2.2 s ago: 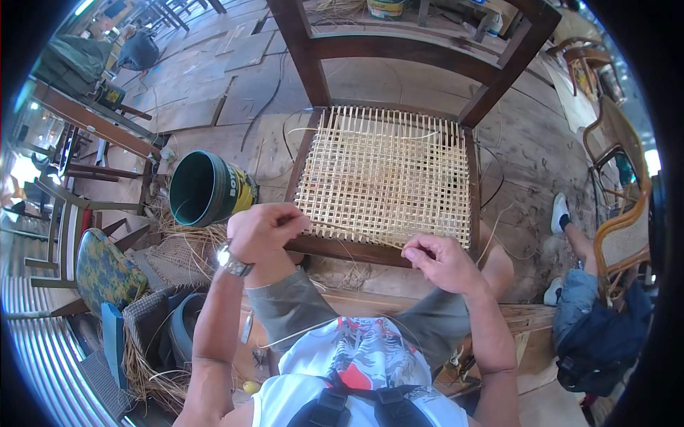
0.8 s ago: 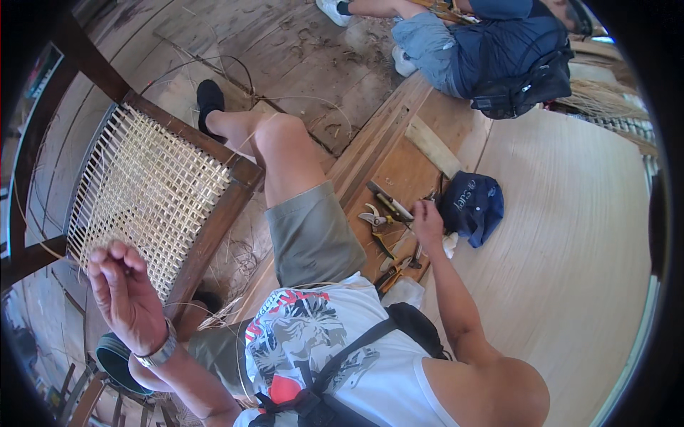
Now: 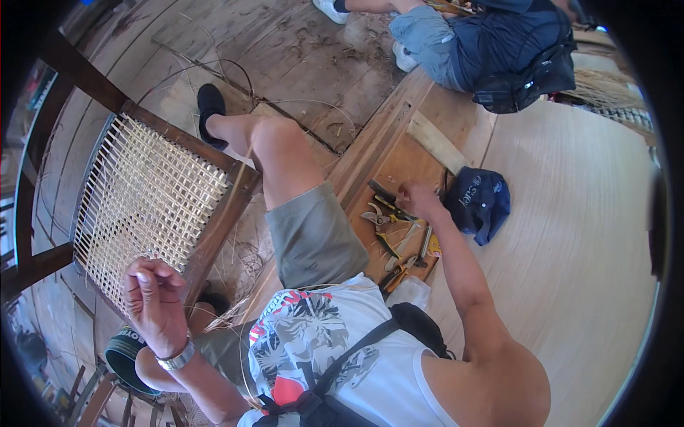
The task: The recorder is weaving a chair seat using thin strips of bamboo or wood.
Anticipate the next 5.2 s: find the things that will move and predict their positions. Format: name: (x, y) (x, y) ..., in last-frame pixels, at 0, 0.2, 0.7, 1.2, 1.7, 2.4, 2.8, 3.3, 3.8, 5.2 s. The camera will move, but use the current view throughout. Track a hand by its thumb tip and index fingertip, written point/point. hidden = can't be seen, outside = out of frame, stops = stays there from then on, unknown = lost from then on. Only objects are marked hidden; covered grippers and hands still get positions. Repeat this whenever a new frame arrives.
white-handled knife: (389, 197) (389, 195) (332, 219) (260, 256) (270, 267) (290, 246) (289, 249) (316, 208) (349, 177) (364, 135)
long thin cane strip: (160, 273) (245, 208) (217, 223) (228, 265) (235, 261) (252, 275) (252, 281) (260, 261) (279, 254) (304, 203)
left hand: (141, 271)/(149, 263) (180, 261)/(190, 262) (216, 257)/(220, 254) (228, 290)/(229, 283) (234, 290)/(234, 284) (246, 328)/(243, 331) (248, 351)/(243, 355) (250, 377)/(246, 381) (254, 387)/(250, 391) (177, 329)/(159, 314)
right hand: (400, 200)/(403, 191) (396, 210)/(397, 197) (330, 213)/(321, 205) (247, 252)/(230, 236) (253, 261)/(239, 250) (275, 239)/(261, 231) (275, 246)/(263, 236) (301, 188)/(288, 177) (333, 161)/(320, 150) (343, 161)/(353, 157)

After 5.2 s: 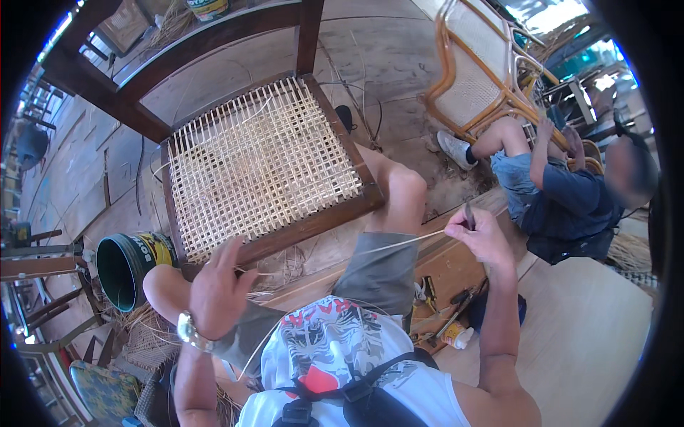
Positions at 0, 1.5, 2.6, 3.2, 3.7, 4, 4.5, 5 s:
white-handled knife: (470, 219) (379, 273) (398, 263) (385, 238) (362, 265) (417, 248) (447, 262) (450, 268)
long thin cane strip: (406, 241) (378, 246) (346, 252) (353, 238) (339, 242) (288, 243) (52, 272) (298, 235)
left hand: (248, 268)/(242, 244) (354, 269)/(352, 266) (312, 290)/(314, 290) (349, 252)/(350, 252) (346, 252)/(344, 253) (326, 282)/(324, 281) (79, 255)/(70, 242) (289, 235)/(291, 225)
right hand: (450, 228)/(455, 229) (376, 260)/(367, 251) (387, 236)/(378, 230) (358, 229)/(357, 235) (358, 248)/(348, 240) (417, 227)/(416, 214) (441, 262)/(448, 253) (312, 244)/(311, 223)

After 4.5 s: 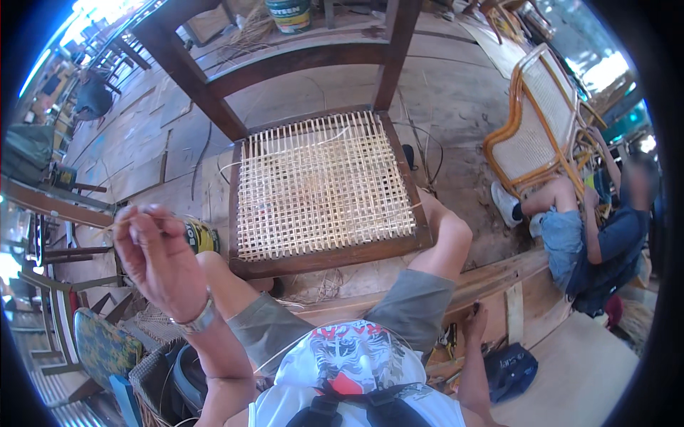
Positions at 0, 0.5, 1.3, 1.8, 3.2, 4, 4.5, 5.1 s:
dark wooden chair with woven cane seat: (321, 184) (321, 184) (321, 184) (321, 184) (321, 184) (321, 184) (321, 184) (292, 194)
long thin cane strip: (115, 226) (352, 257) (351, 242) (357, 249) (359, 238) (354, 247) (458, 209) (424, 217)
left hand: (150, 220)/(144, 207) (343, 255)/(347, 247) (341, 254)/(343, 250) (349, 255)/(355, 250) (350, 246)/(351, 241) (343, 246)/(348, 249) (285, 268)/(299, 275) (224, 251)/(221, 258)
right hand: (469, 311)/(477, 303) (362, 267)/(365, 249) (364, 241)/(355, 241) (361, 256)/(357, 250) (367, 240)/(362, 238) (365, 253)/(364, 245) (477, 151)/(474, 153) (388, 214)/(376, 218)

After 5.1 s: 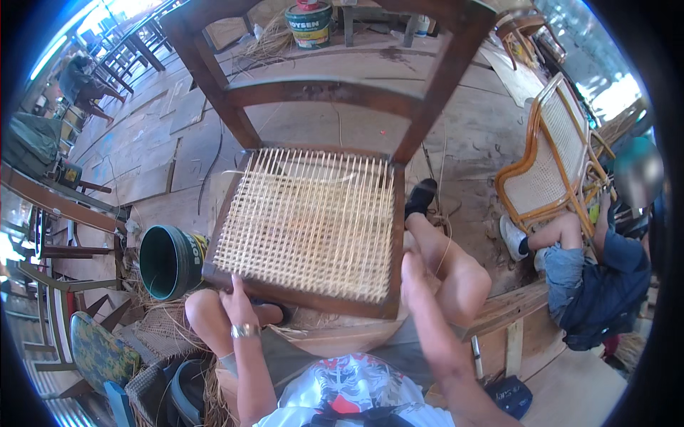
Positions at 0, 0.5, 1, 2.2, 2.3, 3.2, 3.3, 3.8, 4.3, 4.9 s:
dark wooden chair with woven cane seat: (310, 222) (304, 241) stops
long thin cane strip: (440, 256) (413, 288) (426, 235) (369, 217) (366, 216) (360, 217) (360, 218) (359, 224) (361, 213) (350, 215)
partly woven cane strip: (294, 177) (295, 192) (293, 191) (290, 190) (288, 190) (287, 191) (287, 191) (289, 192) (280, 189) (280, 191)
left hand: (235, 276)/(231, 280) (336, 214)/(359, 221) (350, 209)/(364, 207) (352, 212)/(363, 209) (352, 211)/(363, 209) (350, 214)/(349, 212) (351, 215)/(350, 214) (350, 225)/(352, 226) (324, 204)/(321, 206) (337, 211)/(339, 212)
right hand: (405, 251)/(392, 253) (401, 293)/(401, 292) (447, 236)/(446, 230) (371, 220)/(372, 216) (368, 219)/(368, 216) (362, 226)/(363, 221) (361, 224)/(362, 220) (362, 225)/(364, 226) (365, 201)/(366, 204) (351, 216)/(359, 221)

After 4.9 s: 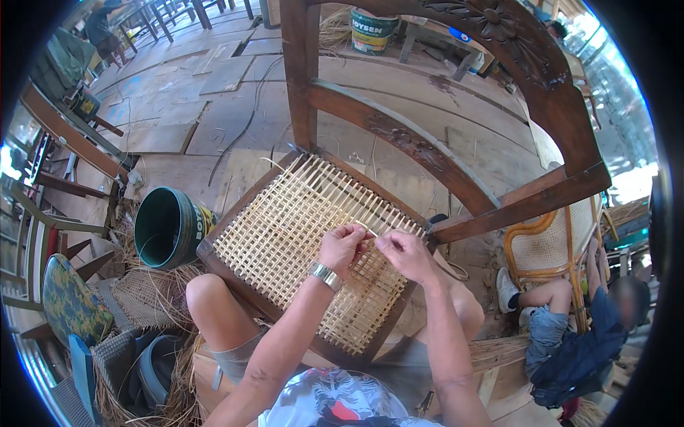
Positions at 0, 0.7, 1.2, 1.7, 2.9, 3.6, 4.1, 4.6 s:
long thin cane strip: (376, 237) (374, 236) (368, 228) (356, 226) (354, 233) (358, 229) (358, 227) (351, 228)
left hand: (363, 229)/(364, 230) (355, 224)/(350, 226) (357, 221)/(355, 220) (349, 213)/(345, 212) (341, 219)/(337, 221) (356, 218)/(346, 216) (348, 220)/(339, 221) (344, 216)/(338, 218)
right hand: (380, 239)/(384, 245) (378, 224)/(376, 235) (367, 231)/(367, 238) (357, 228)/(359, 227) (359, 235)/(361, 238) (361, 233)/(359, 234) (363, 230)/(357, 232) (353, 235)/(354, 235)

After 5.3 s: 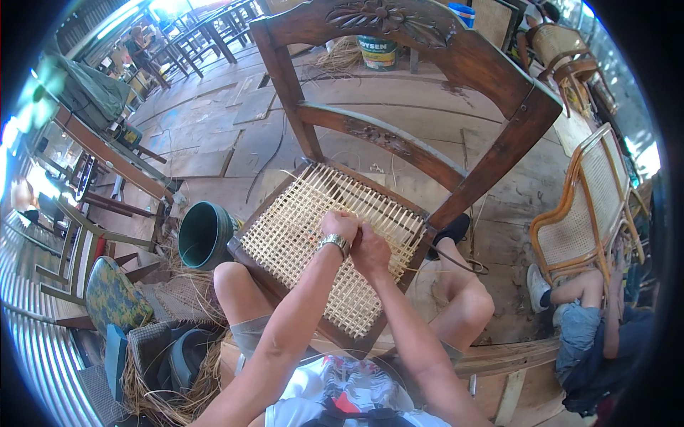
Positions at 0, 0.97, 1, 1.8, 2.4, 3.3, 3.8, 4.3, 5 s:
long thin cane strip: (359, 224) (366, 226) (365, 226) (357, 223) (360, 222) (365, 224) (363, 223) (360, 225) (381, 236)
left hand: (356, 220)/(351, 221) (353, 209)/(354, 215) (353, 210)/(356, 216) (352, 212)/(349, 215) (353, 214)/(353, 215) (359, 223)/(356, 217) (360, 214)/(356, 217) (350, 215)/(350, 224) (374, 232)/(375, 239)
right hand: (357, 229)/(359, 230) (365, 228)/(366, 230) (365, 228)/(367, 231) (354, 236)/(357, 233) (357, 232)/(359, 228) (363, 234)/(364, 236) (365, 230)/(366, 234) (363, 229)/(362, 232) (385, 236)/(387, 245)

